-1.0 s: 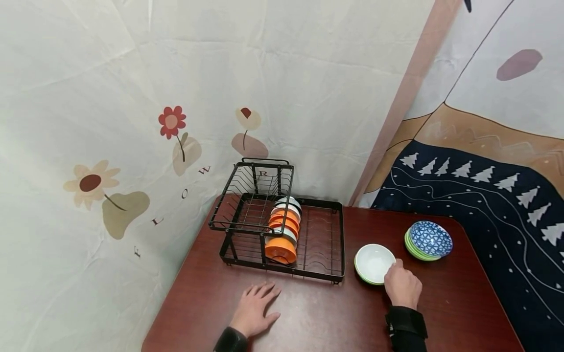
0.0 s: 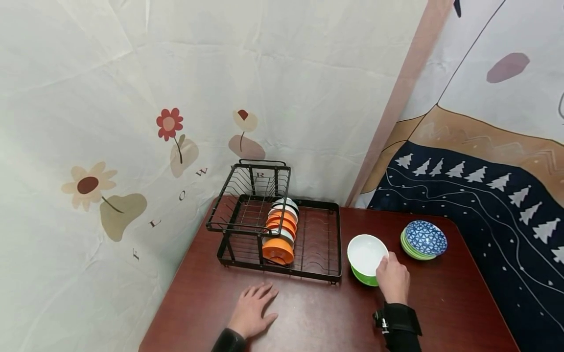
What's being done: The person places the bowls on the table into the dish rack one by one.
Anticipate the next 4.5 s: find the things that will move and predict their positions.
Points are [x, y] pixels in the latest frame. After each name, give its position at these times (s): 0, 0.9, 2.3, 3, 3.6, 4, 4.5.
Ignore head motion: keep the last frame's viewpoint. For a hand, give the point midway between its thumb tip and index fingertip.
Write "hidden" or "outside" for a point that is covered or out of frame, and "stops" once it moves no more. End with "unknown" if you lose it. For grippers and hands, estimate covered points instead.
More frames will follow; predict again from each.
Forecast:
white bowl: [368, 254] [335, 254] [317, 251] [317, 237] [319, 215] [318, 204] [322, 203]
left hand: [279, 306] [285, 300] [305, 252] [305, 231] [310, 210] [315, 201] [322, 199]
right hand: [390, 257] [357, 252] [383, 258] [395, 295] [393, 301] stops

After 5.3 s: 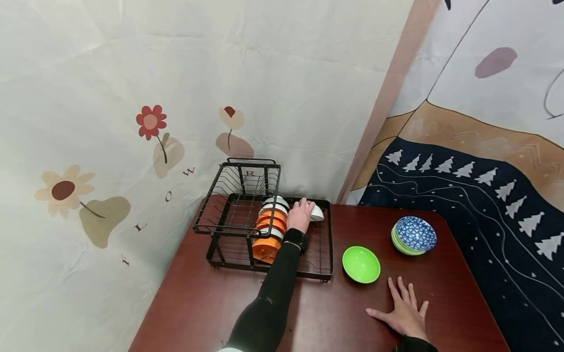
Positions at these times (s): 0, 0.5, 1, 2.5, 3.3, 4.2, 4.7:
left hand: [309, 207] [313, 209] [312, 209] [271, 302] unknown

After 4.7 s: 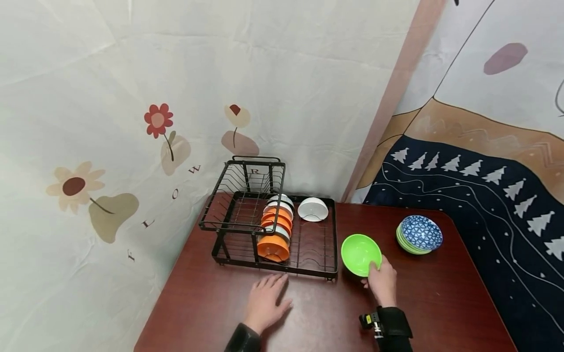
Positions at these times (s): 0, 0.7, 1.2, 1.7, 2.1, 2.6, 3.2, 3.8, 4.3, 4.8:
green bowl: [361, 255] [321, 257] [318, 256] [312, 251] [310, 251] [308, 248] [318, 218] stops
left hand: [291, 290] [315, 258] [308, 257] [300, 249] [298, 248] [298, 245] [310, 215] [312, 204] [310, 209] [306, 206]
right hand: [376, 261] [336, 257] [332, 254] [352, 261] [376, 287] unknown

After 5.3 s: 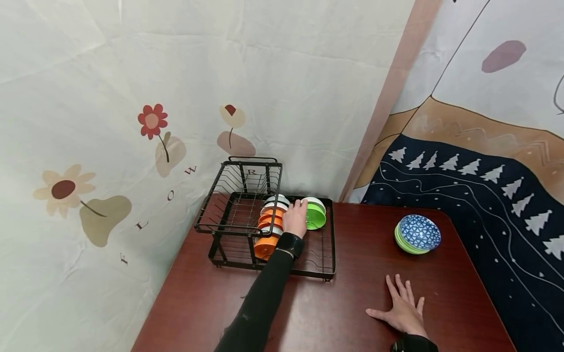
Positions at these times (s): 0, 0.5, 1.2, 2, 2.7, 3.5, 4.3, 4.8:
blue patterned bowl: [420, 232] [420, 232] [420, 232] [420, 232] [418, 232] [377, 253] [368, 257] [373, 253]
green bowl: [407, 244] [407, 244] [407, 244] [407, 244] [405, 244] [364, 267] [369, 274] [369, 274]
left hand: [306, 210] [305, 240] [274, 298] stops

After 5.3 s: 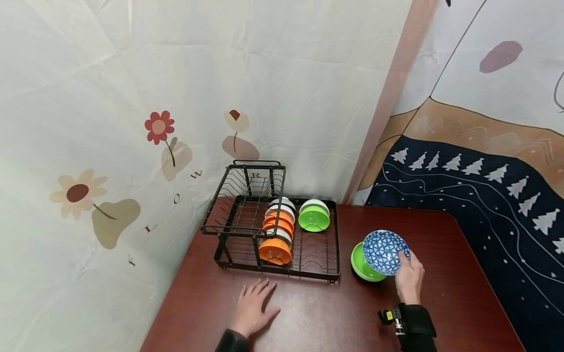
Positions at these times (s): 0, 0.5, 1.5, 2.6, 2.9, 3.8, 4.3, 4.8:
blue patterned bowl: [386, 252] [360, 249] [322, 262] [313, 244] [312, 242] [322, 223] [319, 224] [318, 228]
left hand: [279, 299] [294, 290] [316, 260] [304, 239] [302, 236] [320, 217] [316, 218] [313, 217]
right hand: [409, 250] [381, 245] [337, 250] [395, 283] [395, 295] unknown

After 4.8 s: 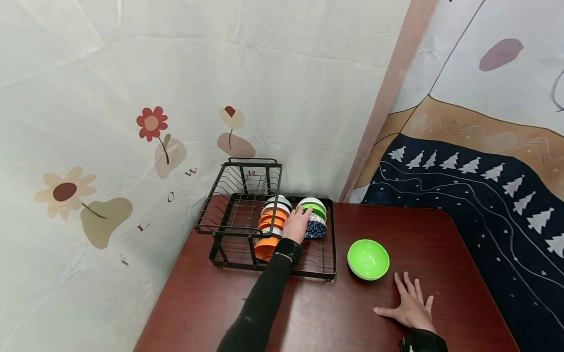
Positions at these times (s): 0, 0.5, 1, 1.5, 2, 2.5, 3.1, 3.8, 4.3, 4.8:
green bowl: [368, 259] [368, 259] [368, 259] [368, 259] [368, 259] [368, 259] [370, 260] [386, 252] [361, 250] [342, 248]
left hand: [310, 216] [310, 221] [294, 254] [270, 298] stops

